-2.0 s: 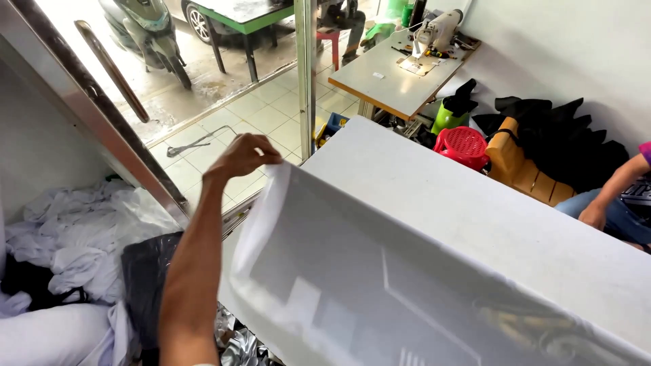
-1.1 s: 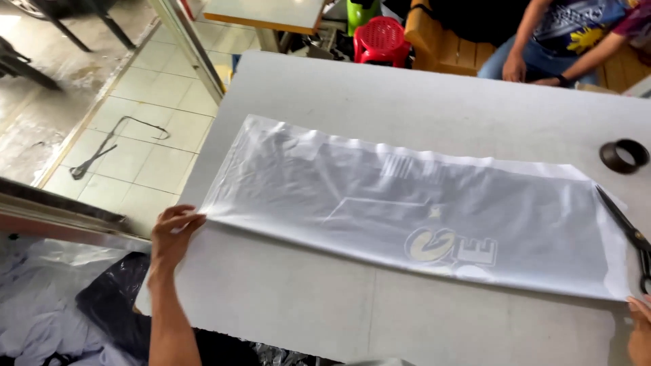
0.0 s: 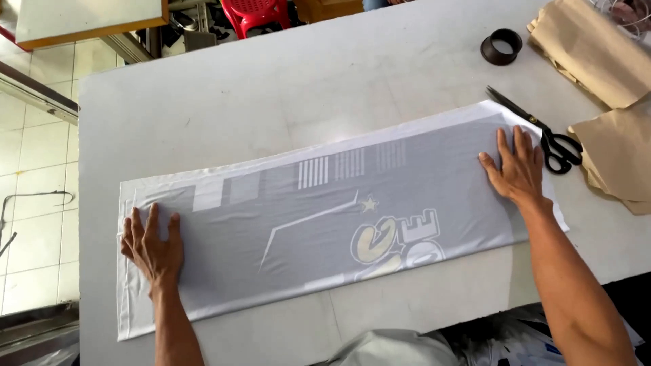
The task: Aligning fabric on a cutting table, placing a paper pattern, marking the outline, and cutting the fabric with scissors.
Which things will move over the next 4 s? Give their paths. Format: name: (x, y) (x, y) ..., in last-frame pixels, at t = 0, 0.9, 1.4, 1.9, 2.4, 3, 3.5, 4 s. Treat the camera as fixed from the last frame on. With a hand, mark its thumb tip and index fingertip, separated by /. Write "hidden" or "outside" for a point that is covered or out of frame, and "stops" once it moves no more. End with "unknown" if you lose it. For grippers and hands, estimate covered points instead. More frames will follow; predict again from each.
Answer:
folded gray and white printed fabric: (341, 216) (333, 231) (335, 213) (330, 219) stops
brown paper bodice pattern with red lettering: hidden hidden outside outside outside outside (501, 243) hidden
stack of curved brown paper patterns: (623, 158) (623, 158) (623, 158) (623, 158) (623, 158) (623, 158) (607, 161) outside
left hand: (174, 217)/(155, 206) (164, 292)/(135, 280) unknown
right hand: (483, 154)/(500, 132) (527, 235)/(538, 216) (553, 232)/(568, 220) (601, 205)/(620, 188) outside outside outside outside

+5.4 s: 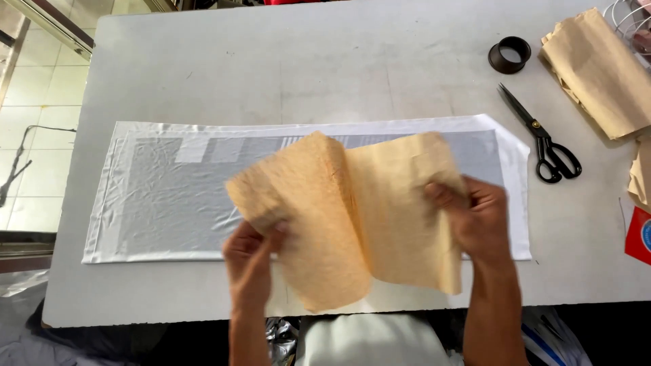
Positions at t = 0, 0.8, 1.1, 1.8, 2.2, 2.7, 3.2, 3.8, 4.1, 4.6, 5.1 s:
brown paper bodice pattern with red lettering: (351, 219) (329, 199) (340, 200) (369, 198) (384, 200) (386, 199) (388, 201) (391, 199) stops
left hand: (287, 228)/(284, 223) (232, 176)/(224, 167) (271, 219)/(233, 178) (279, 217)/(274, 197) (301, 231)/(294, 205) (304, 231)/(297, 213) (306, 235)/(299, 217) (306, 236)/(299, 218) (305, 234)/(298, 217) (300, 231)/(295, 216) (299, 228)/(295, 215)
right hand: (424, 190)/(448, 205) (449, 183)/(456, 182) (447, 188)/(453, 180) (483, 198)/(488, 200) (493, 206)/(499, 209) (497, 208)/(503, 214) (499, 211)/(505, 215) (499, 224)/(504, 223) (485, 233)/(494, 224) (481, 239)/(493, 227) (472, 245)/(494, 228)

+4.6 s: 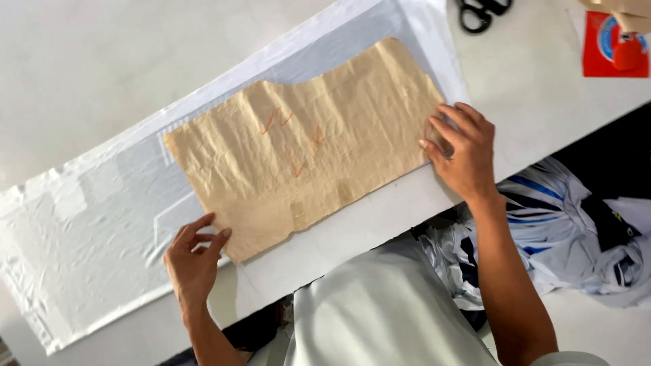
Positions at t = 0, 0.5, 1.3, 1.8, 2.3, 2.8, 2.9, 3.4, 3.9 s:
brown paper bodice pattern with red lettering: (305, 150) (307, 145) (300, 145) (309, 129) (311, 128) stops
left hand: (225, 229)/(213, 215) (223, 226)/(211, 214) (322, 140)/(317, 126) (427, 99)/(433, 93) (432, 103)/(439, 98) (437, 100)/(446, 96) (438, 99)/(446, 95) stops
right hand: (420, 140)/(429, 120) (412, 152)/(430, 121) (411, 155)/(421, 125) (416, 150)/(425, 121) stops

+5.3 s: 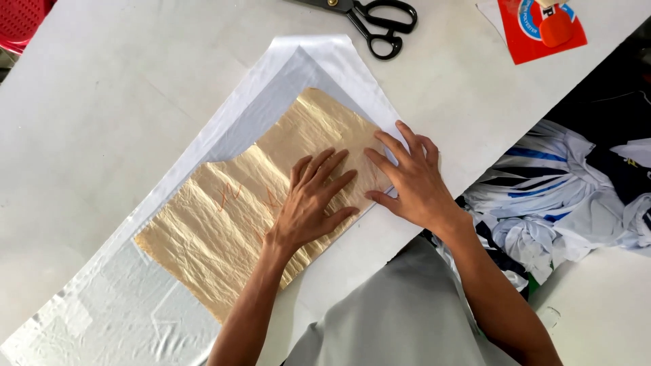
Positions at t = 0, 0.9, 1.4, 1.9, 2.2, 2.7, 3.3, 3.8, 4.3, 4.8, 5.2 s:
orange tailor's chalk: (556, 28) (556, 28) (561, 48) (375, 221) (370, 219) (367, 220) (429, 173) (405, 143) (399, 132) (398, 129) (447, 109)
left hand: (361, 211)/(355, 175) (355, 208)/(357, 172) (352, 209)/(358, 173) (350, 212)/(357, 174) (349, 215)/(357, 174) (350, 214)/(356, 175) (349, 210)/(363, 155) (344, 201)/(372, 137) (345, 198)/(373, 135) stops
right hand: (367, 194)/(367, 154) (528, 69)/(550, 56) (547, 58)/(568, 58) (373, 225)/(381, 230) (363, 223)/(376, 229) (360, 223)/(371, 228) (423, 175)/(429, 191) (404, 146)/(408, 160) (399, 135)/(402, 149) (396, 130)/(399, 146) (436, 109)/(434, 127)

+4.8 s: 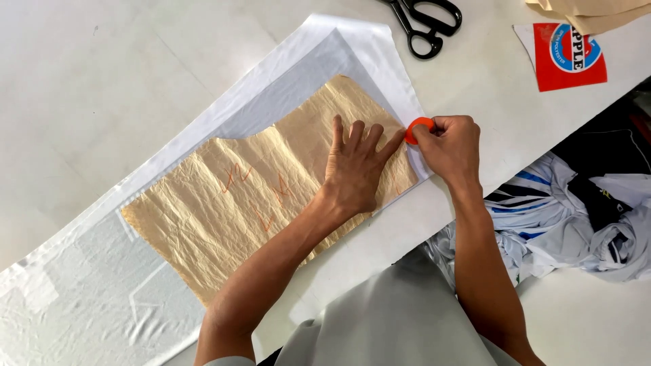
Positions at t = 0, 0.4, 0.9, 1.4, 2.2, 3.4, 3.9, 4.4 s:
orange tailor's chalk: (421, 131) (477, 119) (513, 121) (506, 120) stops
curved cardboard template with red printed side: (566, 55) (566, 55) (566, 55) (566, 55) (566, 55) (460, 201) (434, 217) (411, 185)
left hand: (362, 193)/(399, 134) (363, 195)/(400, 134) (365, 208)/(403, 130) (388, 182)/(391, 139) (423, 187)/(397, 173) (347, 230)/(335, 211) (403, 228)/(395, 205) (382, 224)/(374, 203)
right hand: (422, 133)/(423, 150) (470, 117)/(464, 136) (511, 124)/(524, 137) (519, 127)/(539, 119) (575, 71)/(609, 77) (472, 238)/(457, 230) (455, 217)/(471, 192) (430, 186)/(437, 174)

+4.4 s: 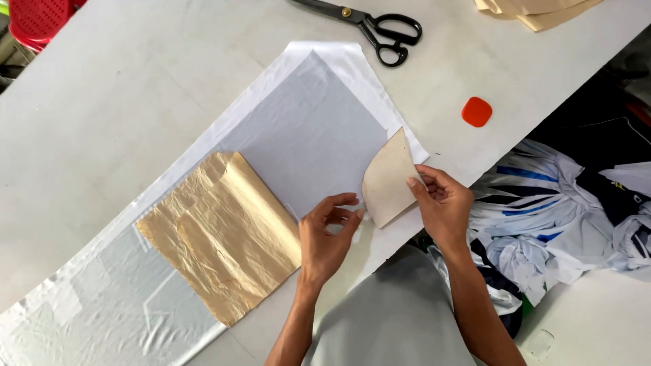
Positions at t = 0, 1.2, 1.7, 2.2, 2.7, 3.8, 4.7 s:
left hand: (362, 215)/(354, 197) (347, 189)/(346, 178) (344, 180)/(344, 168) (352, 175)/(356, 159) (368, 186)/(377, 161) (363, 185)/(373, 165) (364, 185)/(373, 166)
right hand: (409, 179)/(414, 168) (398, 183)/(411, 165) (398, 187)/(407, 170) (383, 203)/(398, 181) (378, 206)/(391, 181) stops

